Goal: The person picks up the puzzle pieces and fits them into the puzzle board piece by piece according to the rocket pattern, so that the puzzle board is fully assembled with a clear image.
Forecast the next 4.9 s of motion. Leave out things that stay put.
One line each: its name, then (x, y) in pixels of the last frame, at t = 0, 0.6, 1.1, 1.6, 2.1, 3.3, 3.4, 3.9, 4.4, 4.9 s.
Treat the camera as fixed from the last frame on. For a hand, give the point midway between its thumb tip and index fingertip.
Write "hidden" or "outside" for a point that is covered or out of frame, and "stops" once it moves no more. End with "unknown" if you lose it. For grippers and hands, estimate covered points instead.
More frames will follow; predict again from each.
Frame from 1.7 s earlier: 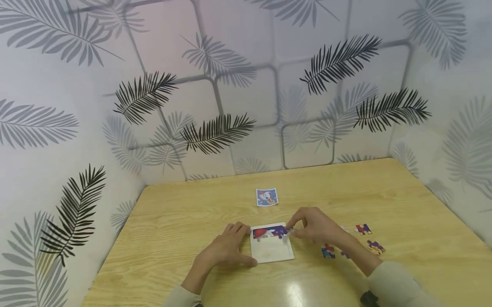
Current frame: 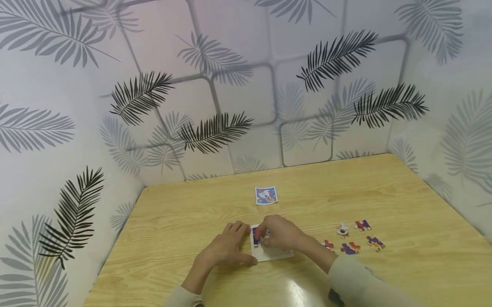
right hand: (260, 235) (260, 236) (263, 232) (276, 222) (291, 223) (320, 219) (322, 219) (329, 220) stops

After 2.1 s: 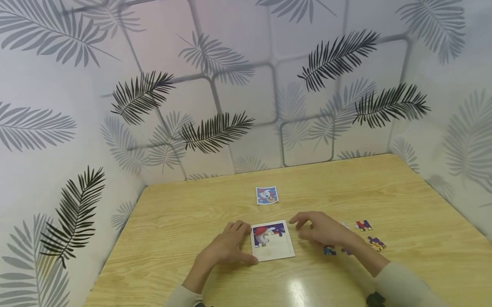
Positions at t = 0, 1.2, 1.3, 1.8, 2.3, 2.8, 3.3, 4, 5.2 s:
white puzzle piece with black spot: (345, 226) (345, 226) (345, 226) (345, 226) (344, 230) (340, 229) (328, 223) (300, 225) (273, 237)
right hand: (291, 223) (321, 219) (323, 219) (330, 220) (335, 225) (331, 224) (322, 218) (298, 221) (276, 232)

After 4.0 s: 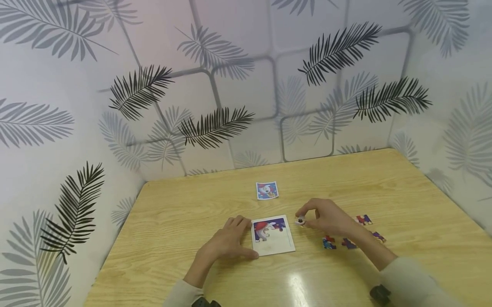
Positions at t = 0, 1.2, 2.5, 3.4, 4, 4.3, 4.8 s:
white puzzle piece with black spot: (301, 220) (274, 232) (270, 235) stops
right hand: (298, 215) (276, 227) (272, 231) (280, 213) (301, 210) (310, 213) (333, 211)

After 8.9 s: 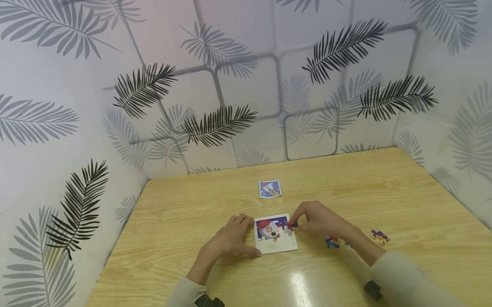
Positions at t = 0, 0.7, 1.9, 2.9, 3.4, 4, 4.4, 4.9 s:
red and purple puzzle piece: (292, 225) (284, 230) stops
light blue and red puzzle piece: (332, 242) (332, 242) (332, 242) (332, 242) (332, 242) (328, 239) (324, 236) (315, 228)
right hand: (292, 221) (284, 226) (284, 225) (304, 223) (319, 230) (320, 233) (319, 232) (311, 224)

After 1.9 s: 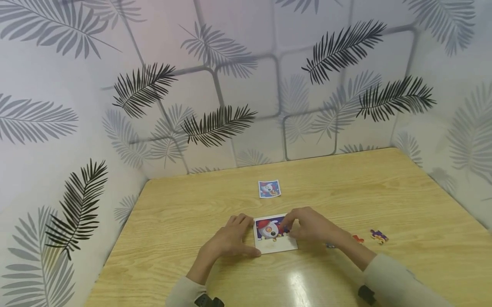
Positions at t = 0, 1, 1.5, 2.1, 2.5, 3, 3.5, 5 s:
light blue and red puzzle piece: (331, 246) (331, 246) (331, 246) (327, 239) (323, 236) (315, 227) (306, 225) (282, 236)
right hand: (284, 225) (303, 223) (318, 230) (319, 232) (318, 232) (310, 224) (302, 221) (281, 231)

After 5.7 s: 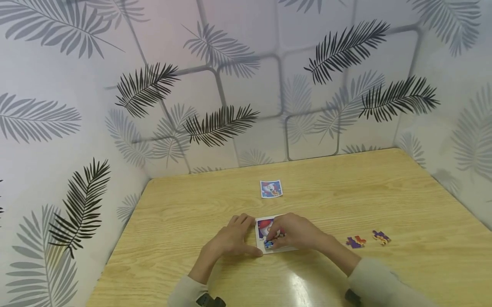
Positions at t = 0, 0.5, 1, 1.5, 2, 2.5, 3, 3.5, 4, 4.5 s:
right hand: (270, 237) (266, 239) (267, 240) (267, 239) (269, 238) (303, 223) (324, 222) (332, 224) (345, 234) (342, 235)

